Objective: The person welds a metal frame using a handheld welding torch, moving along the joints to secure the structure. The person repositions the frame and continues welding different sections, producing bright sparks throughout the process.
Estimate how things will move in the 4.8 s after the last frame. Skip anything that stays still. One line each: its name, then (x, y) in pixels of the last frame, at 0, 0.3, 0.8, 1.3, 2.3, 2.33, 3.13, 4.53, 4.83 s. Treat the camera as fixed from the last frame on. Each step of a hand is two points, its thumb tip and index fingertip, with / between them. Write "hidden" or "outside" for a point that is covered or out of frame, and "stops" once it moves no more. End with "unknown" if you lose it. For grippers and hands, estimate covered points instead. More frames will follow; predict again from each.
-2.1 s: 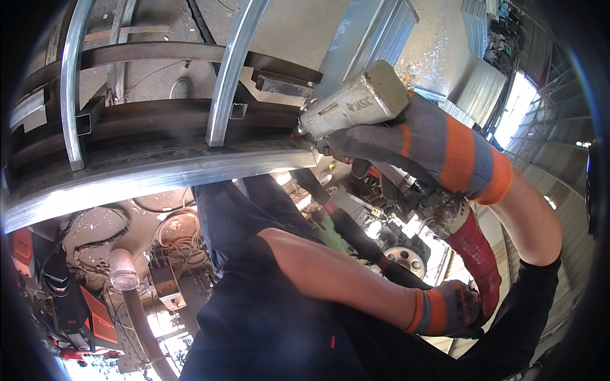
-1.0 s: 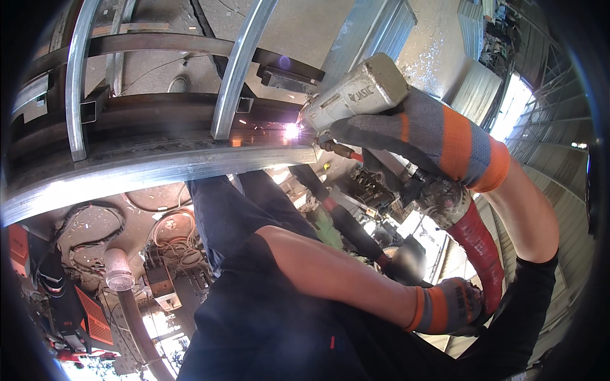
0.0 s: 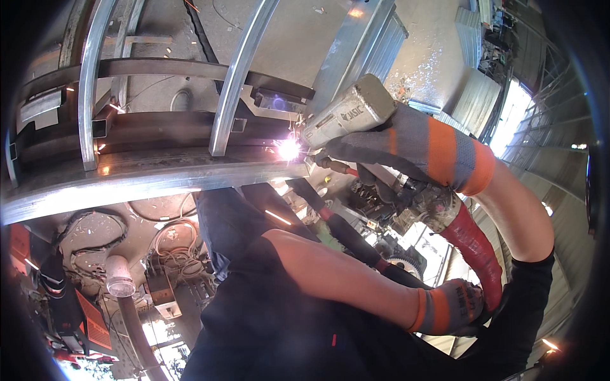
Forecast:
handheld laser welding torch: (355, 118) (357, 117) (357, 117) (357, 120) (367, 130) (367, 129) (374, 139) (435, 185) (395, 210)
black torch cable with red sleeve: (478, 252) (481, 250) (485, 251) (486, 253) (488, 257) (488, 257) (487, 262) (384, 254) (360, 261)
left hand: (473, 330)/(464, 312) (475, 333)/(465, 310) (480, 333)/(469, 310) (477, 336)/(468, 316) (477, 334)/(464, 311) (477, 334)/(464, 311) (475, 337)/(461, 313) (376, 268)/(368, 238) (357, 263)/(356, 246)
right hand: (336, 151)/(334, 147) (341, 153)/(335, 146) (343, 153)/(332, 141) (342, 153)/(336, 148) (354, 163)/(339, 147) (354, 164)/(339, 147) (358, 179)/(341, 152) (404, 221)/(404, 182) (367, 236)/(372, 196)

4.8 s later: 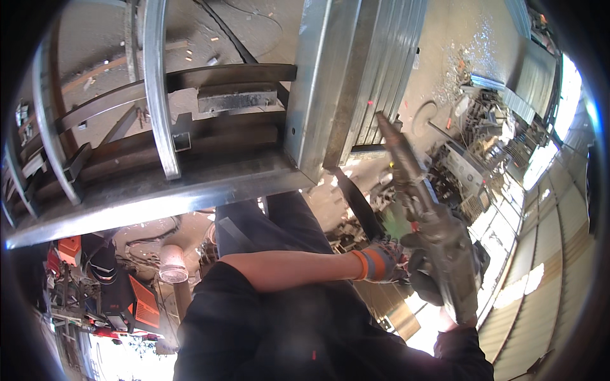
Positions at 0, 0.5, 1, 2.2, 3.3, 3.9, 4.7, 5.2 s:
handheld laser welding torch: (440, 233) (381, 223) (361, 231) (354, 232) (359, 236) stops
right hand: (398, 264)/(407, 212) (371, 250)/(382, 231) (353, 268)/(353, 248) (355, 260)/(361, 221) (359, 261)/(364, 220) (361, 263)/(360, 229) stops

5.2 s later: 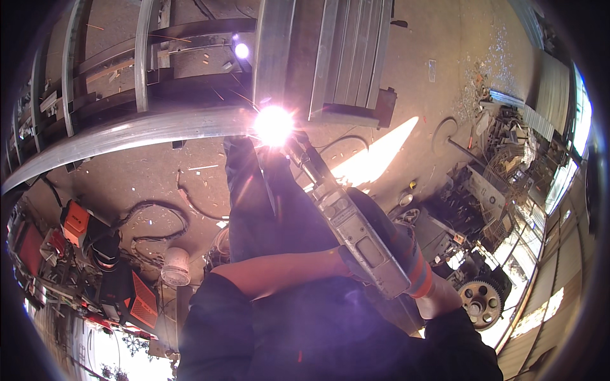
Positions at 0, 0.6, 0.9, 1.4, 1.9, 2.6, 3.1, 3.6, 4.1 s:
handheld laser welding torch: (348, 221) (348, 221) (349, 221) (350, 222) (351, 223) (450, 219) (524, 148) hidden hidden
black torch cable with red sleeve: hidden hidden hidden hidden hidden hidden (509, 166) (524, 43) hidden
right hand: (355, 257)/(351, 210) (355, 255)/(353, 207) (355, 256)/(353, 211) (355, 258)/(352, 215) (355, 257)/(352, 217) (433, 232)/(467, 198) (513, 157)/(524, 138) unknown

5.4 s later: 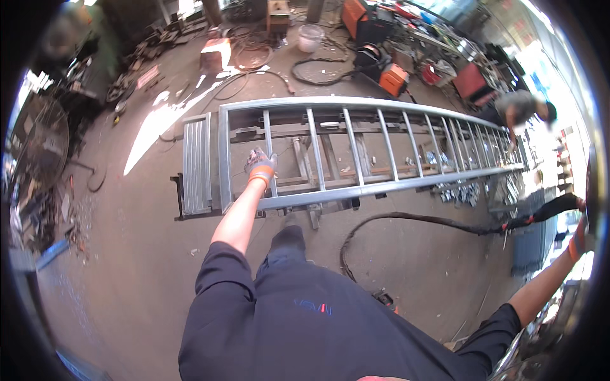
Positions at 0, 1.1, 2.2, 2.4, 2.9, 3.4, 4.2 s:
left hand: (275, 156)/(256, 149) (276, 158)/(267, 161) (274, 154)/(272, 155) (274, 155)/(272, 155) (272, 157)/(268, 158) (272, 154)/(270, 153) (273, 132)/(247, 129)
right hand: (555, 184)/(569, 174) (319, 124)/(292, 111) (319, 123)/(291, 107) (322, 123)/(290, 107) (316, 121)/(290, 105) (320, 125)/(293, 114) (318, 124)/(294, 115)

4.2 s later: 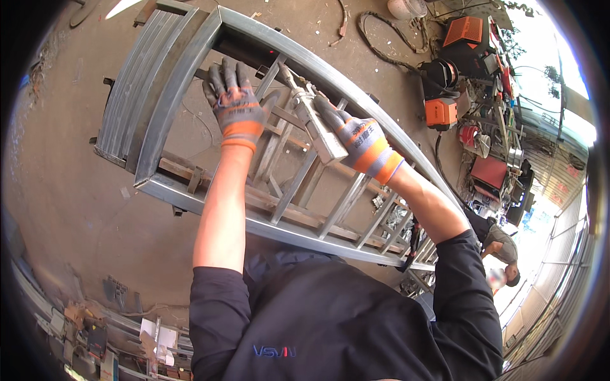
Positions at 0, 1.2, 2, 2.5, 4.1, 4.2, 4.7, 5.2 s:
handheld laser welding torch: (314, 120) (310, 112) (315, 116) (317, 117) (364, 148) (364, 148) (361, 148) (366, 153)
left hand: (272, 90)/(239, 63) (266, 96)/(221, 68) (262, 99)/(225, 68) (265, 98)/(224, 67) (299, 148)/(289, 140) (301, 148)/(291, 139) (299, 154)/(288, 143) (299, 156)/(286, 137)
right hand: (339, 138)/(319, 102) (329, 134)/(317, 89) (334, 137)/(319, 89) (336, 140)/(322, 92) (373, 165)/(371, 132) (372, 161)/(370, 131) (374, 166)/(370, 130) (380, 168)/(374, 135)

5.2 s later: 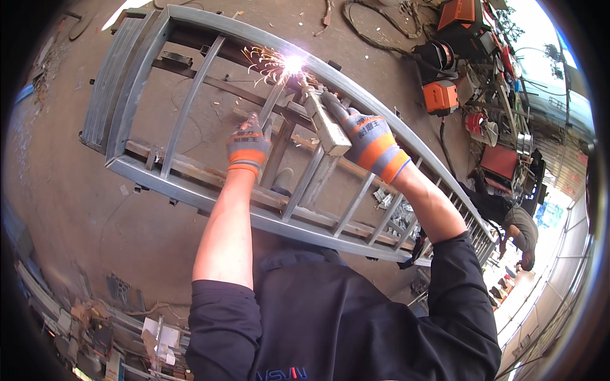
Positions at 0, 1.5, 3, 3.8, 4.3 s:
handheld laser welding torch: (322, 118) (366, 145) (370, 147) (397, 181) (403, 173)
black torch cable with red sleeve: hidden (440, 189) hidden (457, 215) (459, 211)
left hand: (264, 136)/(251, 117) (302, 152)/(292, 143) (309, 152)/(292, 143) (353, 187)/(340, 169) (349, 170)/(337, 162)
right hand: (343, 135)/(327, 97) (383, 160)/(371, 133) (385, 163)/(377, 131) (413, 193)/(403, 167) (416, 184)/(409, 160)

